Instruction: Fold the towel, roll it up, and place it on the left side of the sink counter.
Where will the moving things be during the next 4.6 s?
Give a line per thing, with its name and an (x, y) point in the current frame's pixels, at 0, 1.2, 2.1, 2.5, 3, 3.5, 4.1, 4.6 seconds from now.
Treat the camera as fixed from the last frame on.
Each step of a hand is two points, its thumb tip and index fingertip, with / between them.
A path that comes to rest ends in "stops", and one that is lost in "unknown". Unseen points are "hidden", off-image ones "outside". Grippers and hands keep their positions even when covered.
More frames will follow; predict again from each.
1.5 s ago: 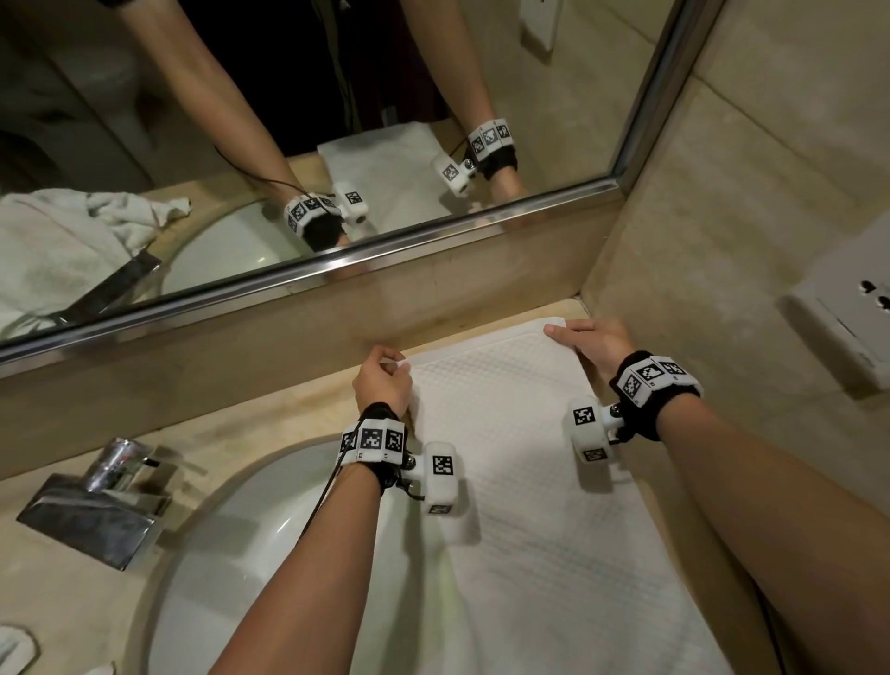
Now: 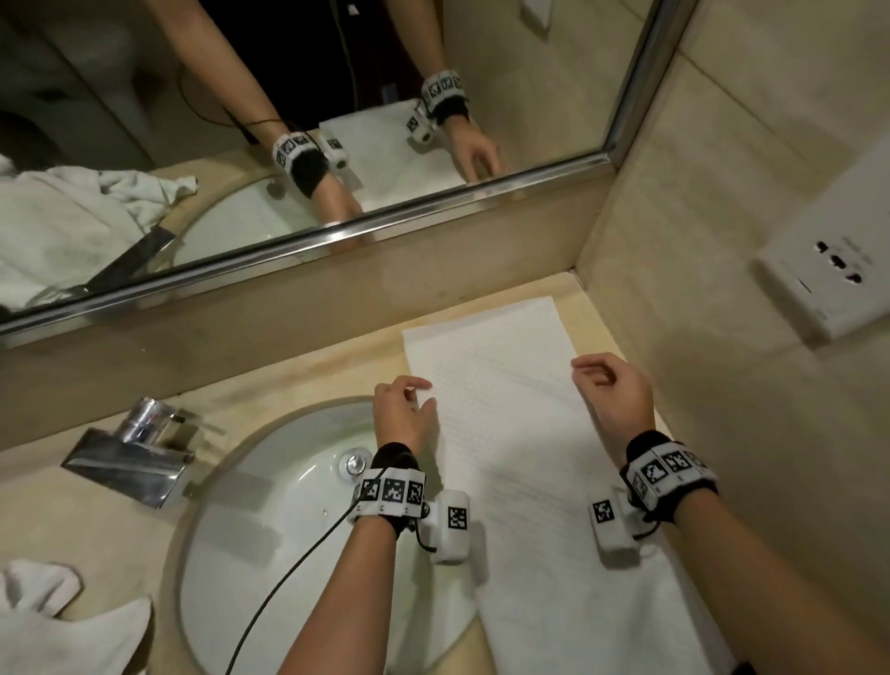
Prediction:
white textured towel: (540, 494) (575, 564) (621, 669) outside outside outside outside outside
left hand: (430, 399)/(431, 387) outside outside outside outside outside outside outside
right hand: (578, 376)/(575, 368) outside/(717, 664) outside outside outside outside outside outside

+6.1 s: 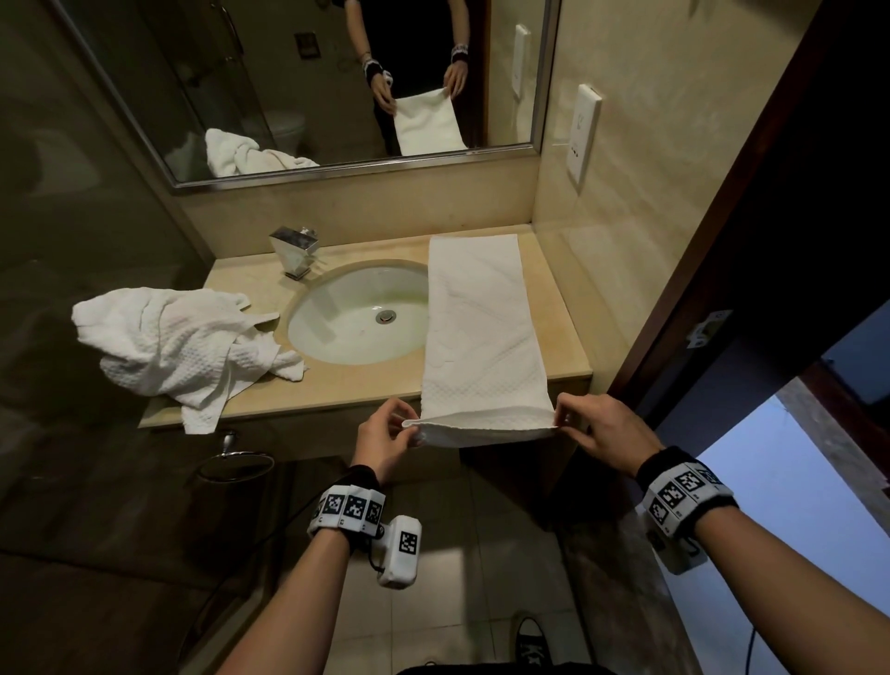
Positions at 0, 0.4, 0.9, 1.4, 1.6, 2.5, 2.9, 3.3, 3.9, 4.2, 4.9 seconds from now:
white textured towel: (481, 341) (481, 342) (483, 345) (485, 339) (486, 339) (499, 335) (493, 333) (481, 331) (475, 325) (479, 322) (481, 316)
left hand: (413, 426)/(414, 422) (413, 428)/(412, 427) (417, 427)/(415, 419) (442, 430)/(432, 414) (433, 427)/(431, 413) (437, 405)/(438, 407) (433, 399)/(438, 396) (437, 388)/(436, 386) (433, 385)/(429, 383) (428, 360)/(435, 366) (436, 387)/(432, 361)
right hand: (561, 433)/(559, 421) (562, 441)/(558, 434) (567, 420)/(571, 416) (555, 403)/(542, 409) (552, 428)/(543, 412) (566, 391)/(562, 381) (551, 419)/(547, 403) (548, 391)/(545, 386) (535, 407)/(534, 384) (537, 375)/(538, 374) (535, 349)/(532, 348)

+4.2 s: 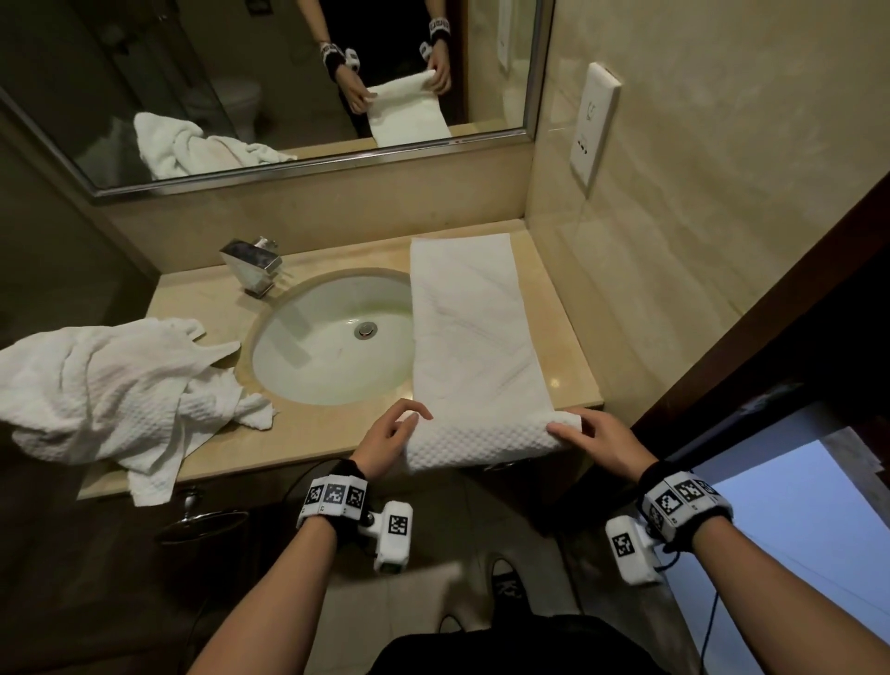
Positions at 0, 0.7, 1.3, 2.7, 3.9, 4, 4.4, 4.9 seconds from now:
left hand: (418, 416)/(428, 422) (430, 446)/(423, 410) (431, 403)/(437, 405) (429, 419)/(422, 397) (430, 440)/(428, 399) (421, 435)/(428, 397) (425, 404)/(417, 384) (415, 384)/(410, 393)
right hand: (549, 429)/(548, 422) (545, 394)/(541, 392) (542, 425)/(541, 406) (526, 413)/(533, 399) (528, 441)/(524, 384) (531, 433)/(524, 382) (530, 381)/(540, 372) (521, 400)/(530, 381)

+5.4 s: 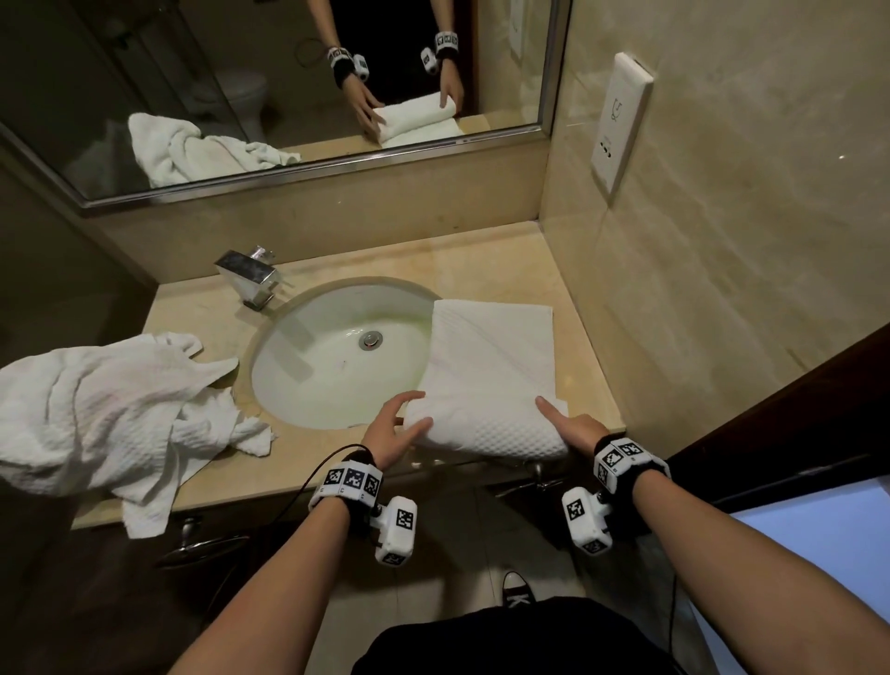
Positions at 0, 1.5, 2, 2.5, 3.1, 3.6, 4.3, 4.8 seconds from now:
white textured towel: (488, 398) (486, 421) (491, 426) (502, 430) (503, 414) (486, 357) (371, 314) (197, 314)
left hand: (431, 422)/(425, 399) (425, 420)/(422, 408) (435, 467)/(426, 396) (452, 426)/(430, 406) (462, 385)/(442, 422) (430, 322)/(441, 352) (306, 286)/(332, 311) (130, 277)/(187, 312)
right hand: (538, 397)/(563, 427) (527, 439)/(533, 403) (543, 458)/(547, 416) (558, 405)/(572, 426) (552, 377)/(588, 420) (533, 334)/(530, 356) (436, 281)/(441, 300) (271, 265)/(291, 294)

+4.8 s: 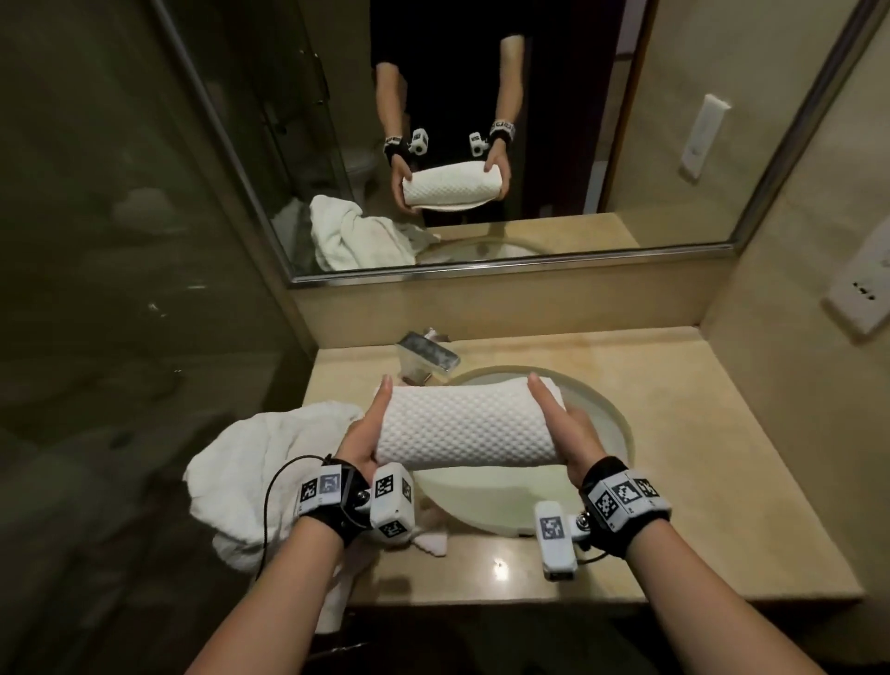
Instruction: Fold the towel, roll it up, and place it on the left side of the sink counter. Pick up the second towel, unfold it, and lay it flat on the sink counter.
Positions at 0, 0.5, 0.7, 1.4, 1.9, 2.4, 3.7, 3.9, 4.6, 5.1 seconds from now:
white textured towel: (469, 425) (392, 387) (372, 352) (340, 329) (345, 352) (344, 349) (348, 355) stops
white textured towel: (264, 470) (264, 470) (264, 470) (264, 470) (264, 470) (264, 470) (314, 483) (316, 457) (372, 296) (511, 305)
left hand: (398, 375)/(421, 408) (317, 357)/(341, 380) (295, 326)/(323, 342) (281, 309)/(293, 330) (302, 342)/(291, 346) (312, 362)/(311, 364) (297, 454)/(270, 421) (306, 466)/(272, 412) (282, 292)/(291, 267) (509, 186)/(547, 139)
right hand: (531, 379)/(524, 402) (446, 333)/(440, 370) (428, 313)/(425, 340) (376, 299)/(394, 317) (381, 332)/(403, 337) (385, 333)/(397, 330) (324, 433)/(319, 435) (296, 372)/(288, 380) (487, 236)/(467, 231) (557, 314)/(563, 258)

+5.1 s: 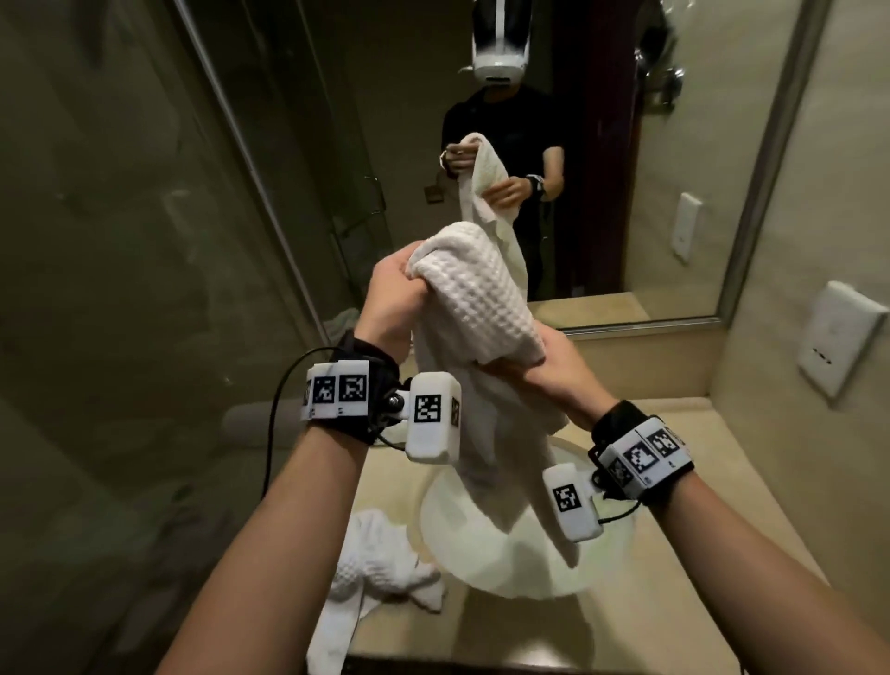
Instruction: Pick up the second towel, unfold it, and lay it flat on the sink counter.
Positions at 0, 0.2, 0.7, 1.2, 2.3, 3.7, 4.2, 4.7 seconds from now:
white textured towel: (484, 369) (542, 405) (608, 504) (616, 587) (637, 659) (622, 601) (628, 494) (632, 491)
left hand: (437, 281)/(459, 251) (478, 301)/(466, 284) (619, 485)/(578, 416) (575, 462)/(563, 427) (533, 481)/(539, 486) (508, 429)/(500, 428) (518, 357)/(522, 357) (521, 375)/(520, 376)
right hand: (484, 367)/(493, 328) (542, 366)/(546, 342) (660, 398)/(627, 422) (749, 408)/(700, 427) (848, 609)/(879, 559) (814, 478)/(801, 483) (742, 348)/(736, 352) (689, 369)/(681, 367)

